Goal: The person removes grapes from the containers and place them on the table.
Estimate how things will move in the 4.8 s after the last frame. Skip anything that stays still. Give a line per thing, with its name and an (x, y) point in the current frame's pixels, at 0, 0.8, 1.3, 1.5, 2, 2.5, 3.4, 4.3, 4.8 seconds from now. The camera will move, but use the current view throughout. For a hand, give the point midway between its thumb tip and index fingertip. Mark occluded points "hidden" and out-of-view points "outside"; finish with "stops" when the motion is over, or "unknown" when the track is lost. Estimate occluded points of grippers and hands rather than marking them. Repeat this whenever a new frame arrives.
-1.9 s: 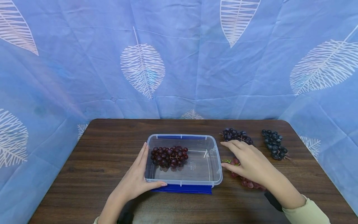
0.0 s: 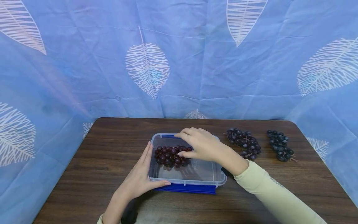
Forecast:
dark red grape bunch: (173, 156) (173, 156) (171, 156) (171, 156) (170, 156) (170, 157) (172, 154) (175, 150) (179, 146)
right hand: (181, 145) (172, 154) (170, 156) (169, 157) (169, 158) (169, 158) (172, 155) (174, 150) (177, 146)

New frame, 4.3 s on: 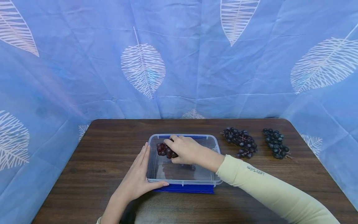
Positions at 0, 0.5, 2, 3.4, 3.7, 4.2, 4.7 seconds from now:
dark red grape bunch: (172, 150) (176, 146) (214, 134) (262, 147) (271, 151) (283, 158) (288, 165)
right hand: (171, 151) (175, 146) (212, 135) (260, 147) (268, 151) (283, 157) (289, 165)

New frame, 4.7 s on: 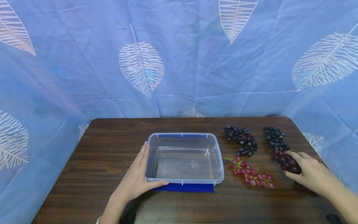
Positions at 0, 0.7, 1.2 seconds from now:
dark red grape bunch: (289, 163) (282, 169) (282, 169)
right hand: (290, 163) (284, 168) (284, 168)

